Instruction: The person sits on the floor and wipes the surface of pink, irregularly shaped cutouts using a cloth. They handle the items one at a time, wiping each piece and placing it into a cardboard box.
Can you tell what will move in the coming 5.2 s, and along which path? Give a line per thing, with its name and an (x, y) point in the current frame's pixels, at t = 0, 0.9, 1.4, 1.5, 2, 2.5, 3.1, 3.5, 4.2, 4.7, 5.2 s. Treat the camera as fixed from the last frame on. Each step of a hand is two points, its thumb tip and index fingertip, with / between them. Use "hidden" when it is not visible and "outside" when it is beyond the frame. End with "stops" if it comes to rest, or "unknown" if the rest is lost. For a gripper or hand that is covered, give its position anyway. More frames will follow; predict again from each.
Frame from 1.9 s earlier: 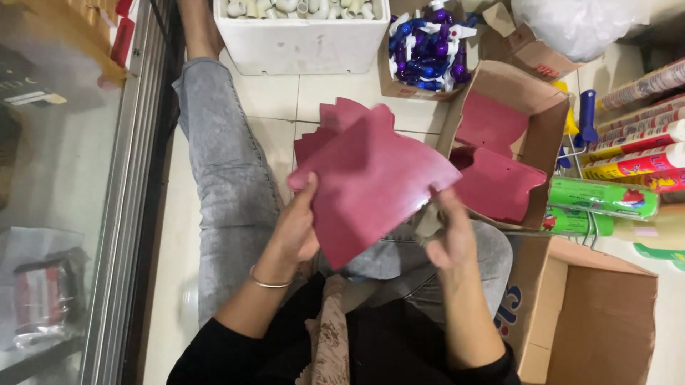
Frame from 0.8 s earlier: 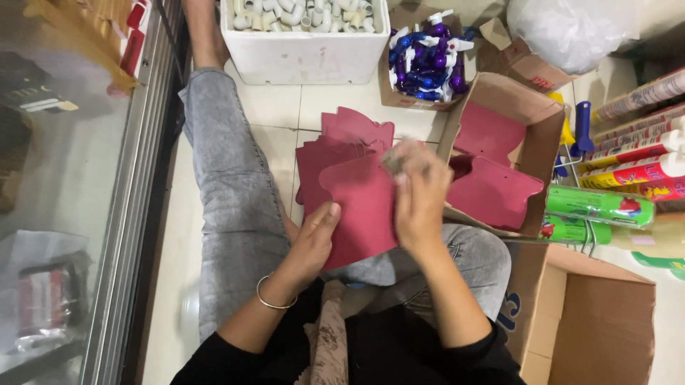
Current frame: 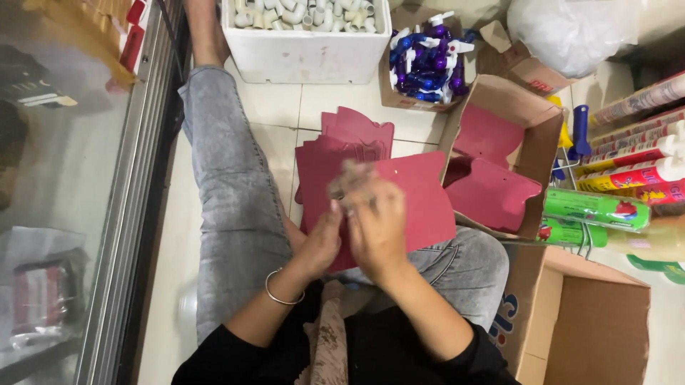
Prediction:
pink plastic cutout: (398, 205) (358, 183) (348, 166) (343, 172) (402, 200) (520, 147) (488, 140) (491, 142) (489, 135) stops
pink plastic cutout: (319, 171) (319, 171) (319, 171) (319, 171) (319, 171) (319, 171) (319, 171) (319, 171) (323, 171) (330, 185) (349, 217)
grey-brown wiping cloth: (351, 182) (428, 170) (372, 211) (420, 185) (439, 240) (528, 168) (505, 164) (488, 170) (390, 206) (390, 220) (432, 176)
left hand: (341, 205)/(366, 212) (315, 175)/(343, 176) (291, 170)/(328, 173) (289, 167)/(323, 171) (374, 221)/(398, 211) (323, 194)/(323, 172) (319, 184)/(318, 168) (321, 183)/(321, 169) (320, 192)/(303, 176) (329, 183)/(310, 171) (344, 218)/(336, 220)
right hand: (348, 207)/(346, 199) (427, 185)/(426, 179) (364, 224)/(358, 214) (419, 197)/(414, 186) (439, 185)/(429, 207) (541, 148)/(543, 161) (495, 154)/(505, 156) (488, 175)/(492, 177) (375, 197)/(378, 191) (386, 205)/(390, 200) (450, 152)/(448, 146)

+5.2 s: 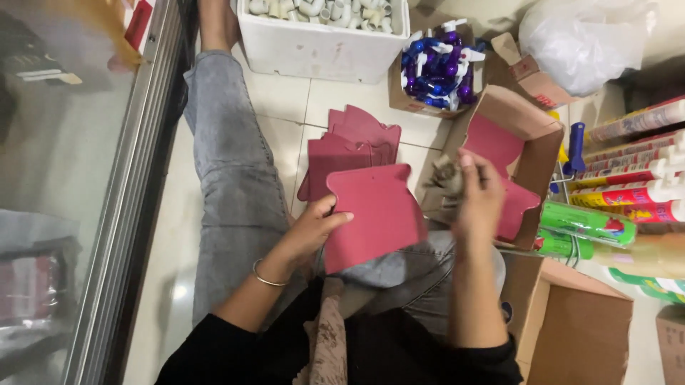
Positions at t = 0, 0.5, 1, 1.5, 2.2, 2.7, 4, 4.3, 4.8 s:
pink plastic cutout: (372, 217) (372, 237) (419, 230) (381, 215) (405, 192) (404, 186) (398, 207) (425, 204) (407, 222)
grey-brown wiping cloth: (445, 180) (396, 180) (345, 233) (399, 197) (349, 237) (347, 251) (374, 249) (382, 213) (402, 189)
left hand: (351, 215)/(342, 217) (357, 246)/(344, 254) (376, 249)/(364, 259) (344, 206)/(359, 219) (340, 186)/(365, 190) (331, 174)/(356, 185) (349, 200)/(358, 196) (364, 209)/(371, 202) (350, 215)/(371, 215)
right hand: (465, 157)/(463, 151) (386, 189)/(399, 161) (346, 239)/(334, 229) (388, 208)/(392, 196) (342, 253)/(339, 237) (347, 261)/(338, 244) (356, 267)/(368, 258) (376, 229)/(377, 198) (394, 204)/(411, 169)

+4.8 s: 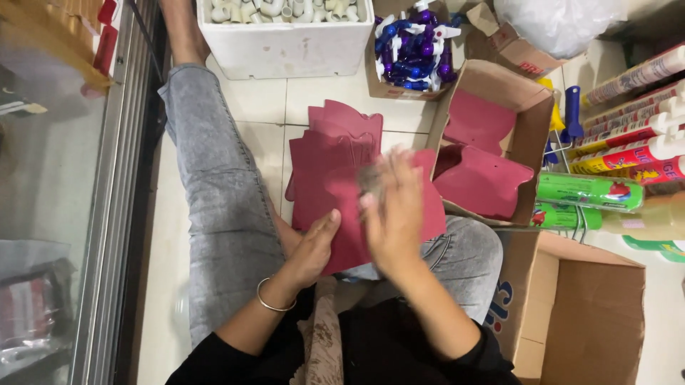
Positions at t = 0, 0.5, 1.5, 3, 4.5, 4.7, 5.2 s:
pink plastic cutout: (375, 212) (374, 218) (361, 193) (502, 115) (475, 119) stops
pink plastic cutout: (317, 169) (317, 169) (317, 169) (317, 169) (321, 151) (311, 150) (321, 171)
grey-brown wiping cloth: (371, 180) (419, 161) (396, 176) (567, 152) (496, 135) (472, 138) (406, 201)
left hand: (328, 212)/(353, 209) (335, 218)/(363, 216) (322, 196)/(352, 197) (331, 197)/(325, 168) (306, 187)/(285, 181) (308, 184)/(288, 176) (336, 204)/(324, 190)
right hand: (365, 195)/(378, 158) (405, 169)/(436, 137) (383, 192)/(389, 162) (563, 151)/(564, 129) (479, 129)/(487, 133) (468, 124)/(473, 119) (392, 192)/(398, 176)

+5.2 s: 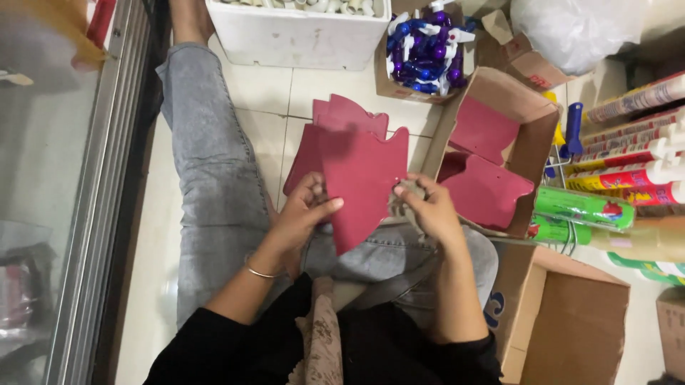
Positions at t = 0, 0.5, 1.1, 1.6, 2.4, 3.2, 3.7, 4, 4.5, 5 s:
pink plastic cutout: (362, 184) (372, 277) (369, 267) (372, 243) (379, 226) (354, 222) (407, 206) (380, 221) (418, 244) (401, 225)
grey-brown wiping cloth: (410, 205) (410, 182) (367, 167) (375, 160) (339, 199) (424, 174) (441, 211) (350, 234) (352, 171) (347, 183)
left hand: (340, 203)/(328, 188) (338, 213)/(348, 223) (332, 188)/(352, 189) (329, 184)/(319, 179) (297, 151)/(350, 159) (282, 155)/(325, 162) (321, 157)/(319, 166) (318, 163)/(349, 176) (331, 173)/(336, 173) (321, 181)/(329, 180)
right hand: (398, 195)/(403, 179) (416, 161)/(411, 149) (364, 186)/(365, 154) (370, 176)/(366, 148) (339, 219)/(323, 198) (423, 190)/(412, 165) (424, 191)/(436, 201) (346, 244)/(335, 239) (345, 200)/(335, 171) (340, 204)/(335, 179)

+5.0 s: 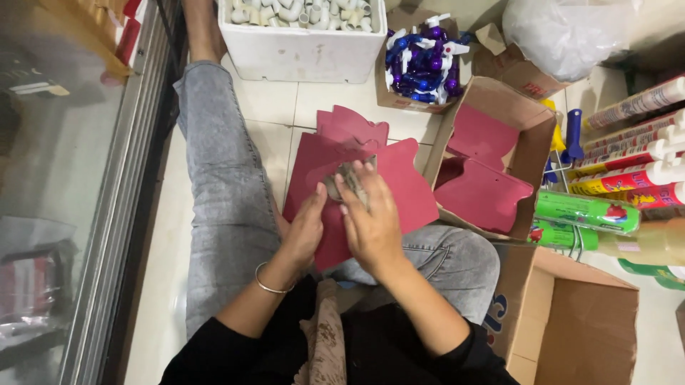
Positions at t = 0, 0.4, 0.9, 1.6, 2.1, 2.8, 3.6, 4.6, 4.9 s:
pink plastic cutout: (381, 198) (367, 204) (351, 189) (327, 172) (312, 168) (356, 178) (545, 120) (523, 126) (525, 122)
grey-brown wiping cloth: (347, 183) (375, 164) (377, 183) (444, 195) (444, 212) (442, 238) (581, 135) (554, 112) (587, 107)
left hand: (324, 183)/(333, 185) (340, 177)/(351, 184) (314, 166)/(340, 177) (259, 165)/(293, 169) (250, 165)/(282, 162) (299, 163)/(322, 164) (308, 191)/(299, 184) (313, 195)/(307, 186) (313, 194)/(307, 185)
right hand: (340, 203)/(336, 180) (365, 180)/(366, 157) (368, 200)/(364, 178) (437, 194)/(442, 185) (531, 248)/(543, 260) (443, 215)/(436, 200) (572, 136)/(581, 120) (564, 98)/(570, 103) (587, 85)/(581, 99)

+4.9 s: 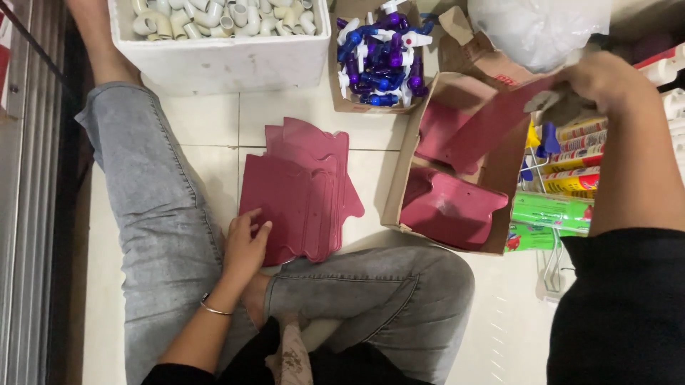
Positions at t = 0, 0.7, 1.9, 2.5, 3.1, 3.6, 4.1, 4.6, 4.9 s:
pink plastic cutout: (495, 123) (468, 122) (454, 131) (454, 132) (449, 143) stops
pink plastic cutout: (280, 206) (280, 206) (280, 206) (280, 206) (283, 205) (281, 224) (298, 259) (306, 257) (298, 266)
grey-brown wiping cloth: (562, 104) (472, 159) (448, 166) (448, 153) (326, 230) (337, 235) (314, 210) (290, 223) (291, 212)
left hand: (266, 223)/(261, 210) (271, 220)/(263, 209) (271, 220)/(262, 210) (271, 219)/(262, 208) (268, 217)/(245, 206) (268, 231)/(207, 192) (285, 262)/(284, 248) (294, 283)/(287, 274) (288, 291)/(276, 284)
right hand: (561, 79)/(554, 94) (463, 146)/(472, 139) (437, 168)/(452, 153) (448, 174)/(440, 145) (311, 220)/(317, 206) (331, 227)/(333, 218) (327, 199)/(341, 176) (287, 263)/(275, 222) (312, 237)/(290, 215)

